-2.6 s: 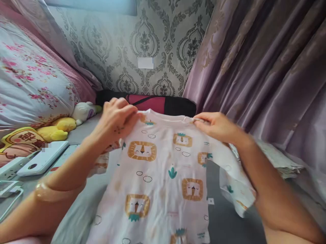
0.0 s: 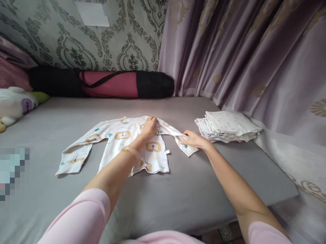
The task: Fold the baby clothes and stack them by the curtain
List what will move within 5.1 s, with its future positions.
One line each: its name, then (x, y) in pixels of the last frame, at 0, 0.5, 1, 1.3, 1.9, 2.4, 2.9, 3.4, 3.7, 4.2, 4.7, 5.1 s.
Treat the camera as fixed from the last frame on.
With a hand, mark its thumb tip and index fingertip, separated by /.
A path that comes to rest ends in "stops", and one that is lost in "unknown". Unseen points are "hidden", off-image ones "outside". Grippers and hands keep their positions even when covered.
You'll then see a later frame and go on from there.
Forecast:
left hand: (154, 124)/(159, 123) (161, 126)/(159, 121) (163, 128)/(161, 124) (163, 128)/(161, 124) (162, 127)/(161, 121) (162, 127)/(161, 121) (138, 135)/(139, 129) (100, 173)/(95, 179) (102, 173)/(92, 183) (101, 166)/(102, 158) (169, 169)/(167, 170) (173, 168)/(174, 169)
right hand: (181, 142)/(183, 137) (199, 132)/(194, 130) (166, 118)/(164, 119) (165, 122)/(162, 120) (165, 122)/(164, 119) (185, 126)/(188, 121) (167, 139)/(165, 142) (169, 173)/(165, 169) (171, 165)/(162, 168) (171, 148)/(166, 151) (168, 130)/(164, 131) (168, 129)/(164, 130)

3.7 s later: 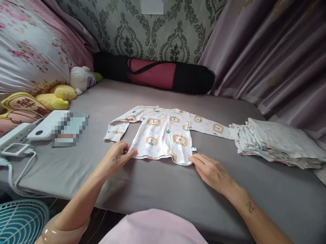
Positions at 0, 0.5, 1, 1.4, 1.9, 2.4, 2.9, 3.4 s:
left hand: (137, 150)/(127, 155) (138, 143)/(138, 137) (194, 167)/(191, 167) (199, 167)/(199, 169) (162, 128)/(164, 126) (155, 153)/(157, 135) (147, 148)/(149, 144) (170, 160)/(172, 146)
right hand: (198, 163)/(186, 164) (200, 147)/(194, 148) (198, 128)/(193, 128) (199, 127)/(193, 128) (166, 121)/(169, 115) (168, 160)/(162, 148) (177, 165)/(167, 162) (174, 149)/(172, 137)

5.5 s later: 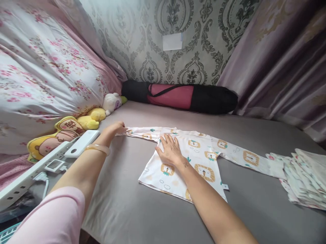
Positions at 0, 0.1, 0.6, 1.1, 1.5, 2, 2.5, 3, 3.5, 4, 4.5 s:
left hand: (127, 129)/(124, 128) (125, 131)/(125, 129) (125, 125)/(125, 123) (162, 131)/(165, 132) (143, 132)/(142, 126) (128, 128)/(129, 124) (150, 132)/(151, 133) (149, 136)/(148, 129) (147, 146)/(144, 146) (148, 172)/(141, 175) (147, 172)/(145, 169)

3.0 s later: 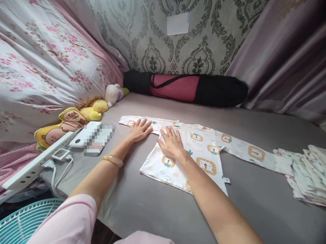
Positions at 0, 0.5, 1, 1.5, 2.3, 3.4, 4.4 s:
white lion-print baby shirt: (186, 154) (186, 154) (186, 154) (184, 153) (180, 151) (183, 152) (188, 155)
left hand: (151, 129)/(150, 122) (149, 138)/(146, 138) (150, 163)/(143, 166) (148, 163)/(147, 160) (164, 170)/(161, 170) (175, 163)/(170, 166) (216, 146)/(217, 136)
right hand: (158, 139)/(161, 130) (161, 141)/(163, 132) (193, 195)/(186, 184) (228, 207)/(206, 199) (281, 163)/(268, 156) (276, 124)/(279, 128) (282, 115)/(289, 112)

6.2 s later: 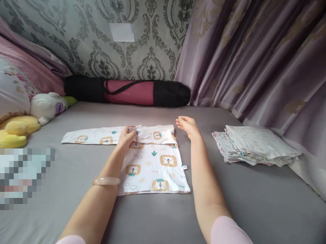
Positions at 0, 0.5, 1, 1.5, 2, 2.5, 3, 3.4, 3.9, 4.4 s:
left hand: (138, 132)/(137, 127) (136, 131)/(135, 124) (134, 131)/(133, 124) (132, 132)/(134, 124) (145, 136)/(145, 128) (146, 136)/(139, 129) stops
right hand: (179, 118)/(178, 118) (163, 127)/(163, 122) (160, 130)/(168, 125) unknown

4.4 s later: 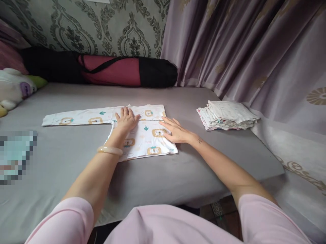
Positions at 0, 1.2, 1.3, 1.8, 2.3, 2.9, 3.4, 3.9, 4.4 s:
left hand: (138, 115)/(130, 109) (101, 122)/(102, 129) (103, 119)/(101, 125) (101, 115)/(104, 117) (113, 118)/(108, 123) (83, 117)/(84, 123) (62, 118)/(55, 116) (49, 93)/(48, 94) (41, 85)/(37, 90)
right hand: (163, 134)/(158, 123) (154, 145)/(155, 153) (138, 140)/(139, 147) (120, 131)/(117, 126) (111, 132)/(115, 127) (115, 119)/(117, 123) (110, 111)/(111, 110) (99, 118)/(112, 106) (97, 120)/(112, 106)

